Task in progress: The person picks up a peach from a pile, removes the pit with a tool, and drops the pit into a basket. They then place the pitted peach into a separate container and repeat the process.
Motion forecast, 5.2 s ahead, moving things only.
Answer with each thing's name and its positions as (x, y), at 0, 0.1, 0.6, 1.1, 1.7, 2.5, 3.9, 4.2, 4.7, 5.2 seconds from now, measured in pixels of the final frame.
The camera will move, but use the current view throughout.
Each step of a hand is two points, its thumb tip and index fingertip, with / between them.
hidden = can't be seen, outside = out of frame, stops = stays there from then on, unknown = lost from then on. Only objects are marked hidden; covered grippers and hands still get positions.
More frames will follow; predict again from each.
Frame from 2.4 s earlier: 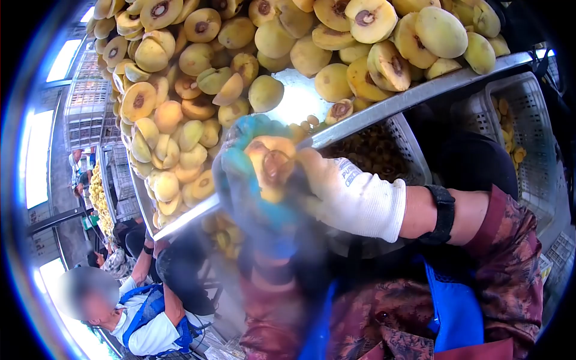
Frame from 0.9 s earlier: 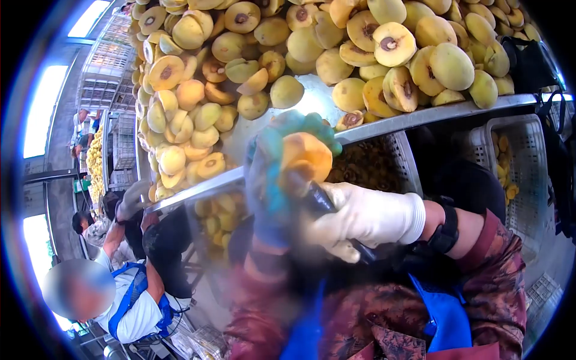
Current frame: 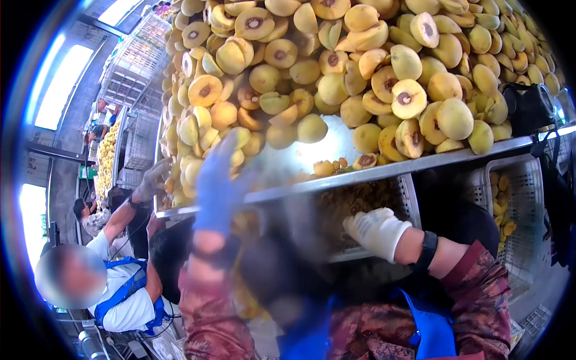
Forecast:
dark-handled pitting tool: (349, 188) (350, 184) (354, 166) (337, 177) (325, 202) (327, 219) hidden hidden hidden (318, 187)
yellow peach half: (284, 116) (284, 116) (319, 165) (313, 185) (313, 186) (325, 197) (212, 235) hidden hidden hidden
yellow peach half: (281, 135) (281, 135) (281, 135) (281, 135) (281, 135) (281, 135) (281, 135) (281, 135) (283, 150) (275, 165)
left hand: (258, 165)/(233, 134) (292, 138)/(273, 111) (299, 177)/(312, 147) (295, 165)/(317, 157) (307, 179)/(307, 162) (304, 174)/(319, 171) (180, 223)/(197, 209) (221, 205)/(209, 187) (277, 166)/(281, 136) (251, 150)/(273, 144)
right hand: (359, 237)/(355, 229) (351, 237)/(348, 229) (337, 171)/(335, 174) (324, 192)/(334, 170) (325, 212)/(329, 193) (322, 237)/(323, 223) (347, 246)/(345, 240) (356, 231)/(352, 228) (342, 238)/(335, 229) (309, 207)/(318, 182)

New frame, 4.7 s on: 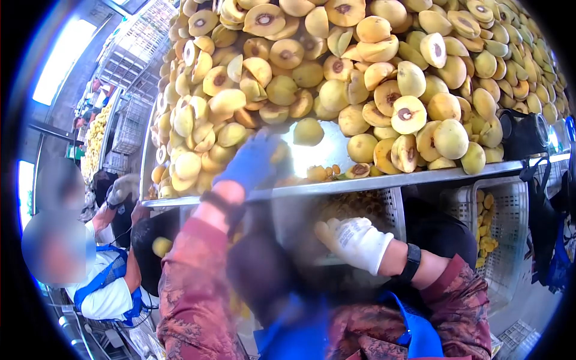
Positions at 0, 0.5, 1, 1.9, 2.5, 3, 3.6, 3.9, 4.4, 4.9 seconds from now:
dark-handled pitting tool: hidden (313, 193) (318, 196) (312, 217) (323, 230) (324, 234) (322, 223) (321, 219) (320, 214) (310, 205)
yellow peach half: (277, 151) (270, 167) (299, 182) (307, 194) (327, 203) (318, 198) (285, 201) hidden hidden hidden
yellow peach half: (227, 102) (227, 102) (227, 102) (227, 102) (227, 102) (227, 102) (227, 102) (227, 102) (281, 146) (302, 190)
left hand: (270, 167)/(277, 137) (250, 151)/(271, 145) (288, 172)/(301, 155) (305, 181)/(312, 166) (321, 198)/(334, 180) (287, 181)/(332, 168) (299, 197)/(298, 182) (221, 209)/(206, 185) (282, 150)/(271, 130) (288, 170)/(289, 158)
right hand: (330, 245)/(325, 235) (302, 212)/(313, 189) (315, 210)/(322, 189) (306, 233)/(310, 211) (314, 254)/(317, 254) (312, 254)/(320, 259) (328, 225)/(328, 215) (348, 235)/(344, 230) (315, 229)/(321, 210) (296, 220)/(309, 195)

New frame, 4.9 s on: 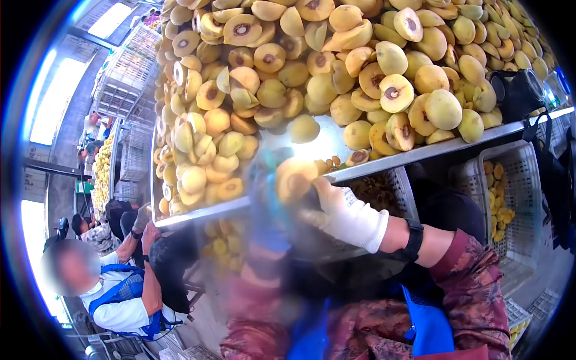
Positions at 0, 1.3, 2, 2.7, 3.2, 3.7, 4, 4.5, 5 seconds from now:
dark-handled pitting tool: (311, 196) (321, 199) (317, 197) (322, 214) (329, 228) (332, 225) hidden hidden hidden
yellow peach half: (296, 180) (309, 179) (303, 180) (320, 186) (321, 196) (327, 192) (288, 191) hidden hidden
left hand: (282, 164)/(284, 154) (296, 171)/(302, 151) (282, 174)/(297, 151) (307, 174)/(319, 158) (334, 201)/(338, 186) (306, 178)/(329, 159) (254, 171)/(279, 158) (278, 157)/(264, 126) (297, 138)/(298, 119)
right hand: (298, 213)/(310, 188) (316, 208)/(322, 189) (311, 209)/(315, 187) (318, 230)/(321, 219) (323, 245)/(329, 238) (326, 245)/(336, 251) (325, 239)/(325, 221) (349, 233)/(346, 229) (333, 224)/(333, 209)

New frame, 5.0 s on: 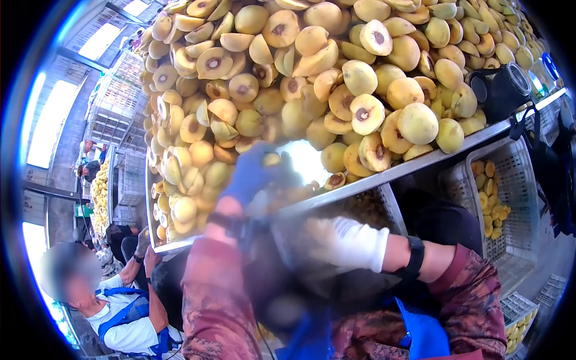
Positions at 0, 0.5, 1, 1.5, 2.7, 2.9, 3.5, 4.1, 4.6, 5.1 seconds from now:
dark-handled pitting tool: hidden (306, 200) (300, 219) (300, 224) (300, 238) (299, 236) (299, 240) (305, 242) (309, 248) (313, 257)
greenish-yellow peach half: (273, 159) (278, 196) (277, 206) (282, 211) (289, 218) (289, 216) (290, 222) (302, 218) (296, 222) (297, 230)
left hand: (275, 166)/(275, 147) (268, 211)/(266, 176) (248, 200)/(267, 183) (282, 205)/(280, 190) (261, 214)/(276, 191) (261, 213)/(275, 189) (268, 217)/(278, 194) (290, 213)/(297, 194) (297, 214)/(308, 199) (315, 236)/(315, 221)
right hand: (312, 248)/(311, 234) (292, 221)/(295, 210) (296, 232)/(305, 214) (299, 234)/(307, 218) (297, 258)/(296, 241) (297, 250)/(296, 228) (297, 262)/(298, 256) (296, 259)/(300, 251) (303, 269)/(300, 262) (301, 275)/(309, 278)

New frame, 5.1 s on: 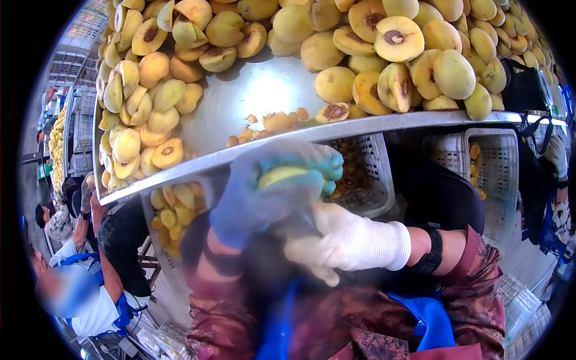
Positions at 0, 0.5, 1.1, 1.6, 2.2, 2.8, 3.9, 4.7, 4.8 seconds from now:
dark-handled pitting tool: (306, 222) (302, 240) hidden hidden hidden hidden (294, 163) (297, 177) (303, 177)
greenish-yellow peach half: (286, 178) (291, 194) (192, 180) hidden hidden hidden hidden hidden hidden
yellow peach half: hidden hidden hidden hidden (199, 44) (197, 75) (268, 141) (281, 136) (268, 139)
left hand: (318, 189)/(319, 165) (277, 196)/(311, 167) (142, 159)/(193, 125) (136, 121)/(108, 88) (215, 57)/(196, 31) (203, 70)/(199, 68) (222, 134)/(254, 89) (275, 137)/(259, 94) (281, 138)/(257, 96)
right hand: (288, 249)/(299, 253) (285, 275)/(309, 278) (301, 214)/(291, 199) (297, 213)/(298, 198) (295, 223)/(293, 210) (296, 219)/(295, 187) (289, 178)/(299, 152) (291, 197)/(293, 158) (288, 194)/(291, 156)

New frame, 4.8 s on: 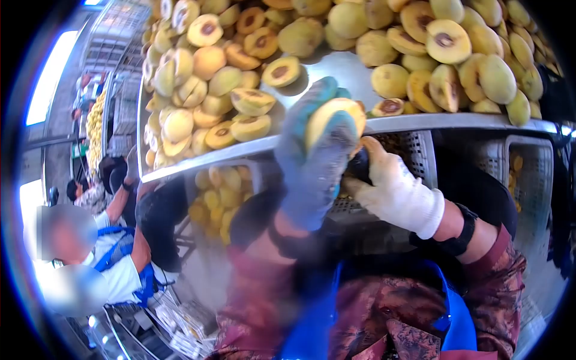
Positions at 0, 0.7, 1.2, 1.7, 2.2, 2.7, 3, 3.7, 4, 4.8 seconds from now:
dark-handled pitting tool: (358, 165) (353, 175) (346, 173) (363, 196) (369, 199) (368, 201) (352, 182) hidden hidden (350, 148)
yellow peach half: (335, 124) (337, 131) (339, 128) (354, 149) (355, 147) (353, 143) (348, 133) hidden hidden hidden
yellow peach half: (252, 101) (252, 101) (252, 101) (252, 101) (252, 101) (252, 101) (252, 101) (252, 101) (252, 96) (313, 122)
left hand: (350, 123)/(323, 85) (355, 129)/(344, 97) (335, 122)/(328, 92) (363, 154)/(364, 113) (366, 153)/(358, 107) (336, 144)/(356, 90) (324, 120)/(340, 87) (204, 166)/(188, 147) (266, 86)/(243, 93) (321, 102)/(302, 78)
right hand: (343, 180)/(349, 145) (341, 206)/(339, 175) (337, 208)/(333, 177) (349, 229)/(360, 220) (349, 233)/(366, 229) (348, 242)/(366, 239) (355, 206)/(355, 162) (382, 176)/(379, 173) (363, 183)/(361, 172) (336, 168)/(353, 142)

